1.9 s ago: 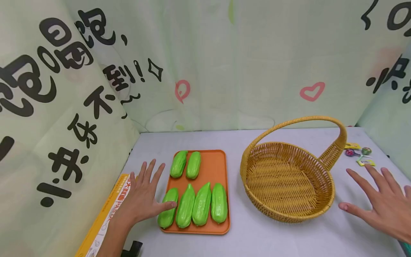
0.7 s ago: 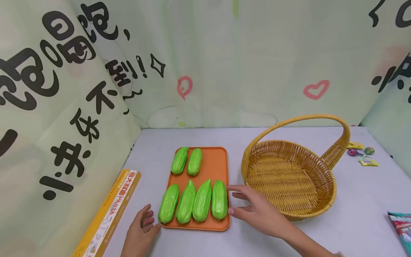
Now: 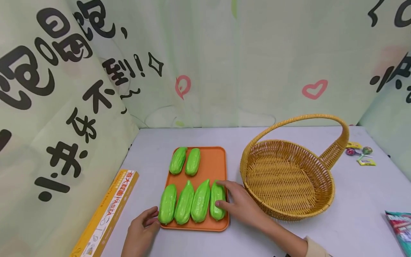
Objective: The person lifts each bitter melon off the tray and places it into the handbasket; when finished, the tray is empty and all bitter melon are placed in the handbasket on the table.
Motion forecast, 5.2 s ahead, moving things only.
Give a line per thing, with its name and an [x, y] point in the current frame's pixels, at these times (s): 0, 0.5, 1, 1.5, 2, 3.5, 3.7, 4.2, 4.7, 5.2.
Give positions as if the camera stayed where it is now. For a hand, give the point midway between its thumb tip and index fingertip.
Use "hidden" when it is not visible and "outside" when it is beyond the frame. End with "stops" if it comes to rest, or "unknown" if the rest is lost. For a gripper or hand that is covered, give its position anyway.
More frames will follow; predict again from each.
green bitter melon: [218, 201] [216, 202] [215, 202] [219, 202] [263, 194] [262, 179] stops
right hand: [222, 190] [218, 193] [216, 193] [220, 193] [268, 184] [263, 170] [264, 169] [261, 165] [210, 191] [201, 193]

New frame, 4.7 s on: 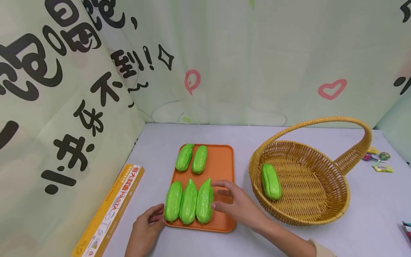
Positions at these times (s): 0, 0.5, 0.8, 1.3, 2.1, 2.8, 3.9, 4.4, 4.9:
green bitter melon: [205, 202] [205, 203] [205, 202] [221, 202] [297, 178] [287, 179] [287, 180] [294, 179] [294, 179]
right hand: [217, 192] [208, 192] [209, 192] [226, 192] [299, 168] [287, 170] [288, 169] [271, 179] [208, 194]

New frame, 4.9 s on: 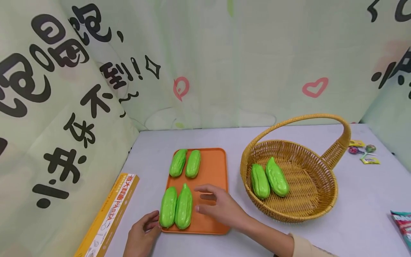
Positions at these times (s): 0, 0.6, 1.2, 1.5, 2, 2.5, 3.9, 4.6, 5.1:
green bitter melon: [184, 208] [183, 208] [185, 208] [195, 208] [252, 198] [295, 177] stops
right hand: [200, 196] [187, 197] [189, 198] [200, 197] [258, 186] [298, 166] [293, 167] [293, 167] [294, 163]

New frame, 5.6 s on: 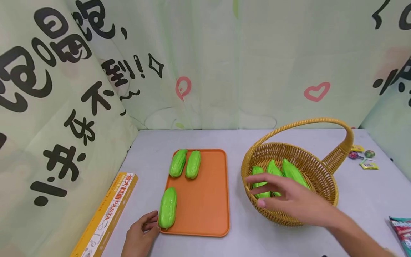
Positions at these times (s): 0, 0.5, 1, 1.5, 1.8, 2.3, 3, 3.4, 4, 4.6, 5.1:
green bitter melon: [168, 208] [168, 208] [167, 208] [167, 209] [167, 209] [191, 212] [275, 198] [278, 178] [275, 178] stops
right hand: [255, 189] [187, 196] [174, 194] [172, 197] [172, 196] [195, 198] [276, 183] [278, 166] [275, 166] stops

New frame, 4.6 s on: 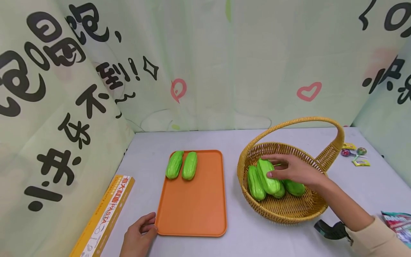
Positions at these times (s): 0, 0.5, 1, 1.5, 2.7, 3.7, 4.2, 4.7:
green bitter melon: [268, 177] [268, 177] [266, 168] stops
green bitter melon: [190, 166] [190, 166] [190, 166] [190, 166] [190, 166] [180, 170] [225, 195] [296, 182]
right hand: [268, 166] [269, 165] [242, 179] [198, 163] [194, 157] [187, 162] [234, 186] [301, 172]

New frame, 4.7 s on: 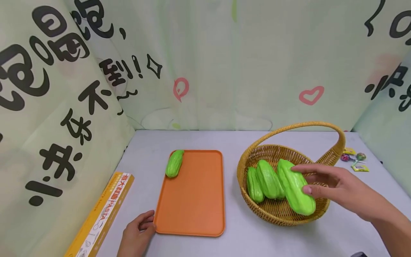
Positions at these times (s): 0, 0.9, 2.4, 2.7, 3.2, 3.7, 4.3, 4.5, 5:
green bitter melon: [295, 187] [289, 178] [285, 174] stops
green bitter melon: [175, 163] [175, 163] [175, 163] [175, 163] [175, 163] [174, 164] [173, 164] [173, 165] [164, 173]
right hand: [300, 177] [293, 167] [265, 192] [216, 183] [183, 163] [179, 155] [179, 157] [178, 157] [170, 166]

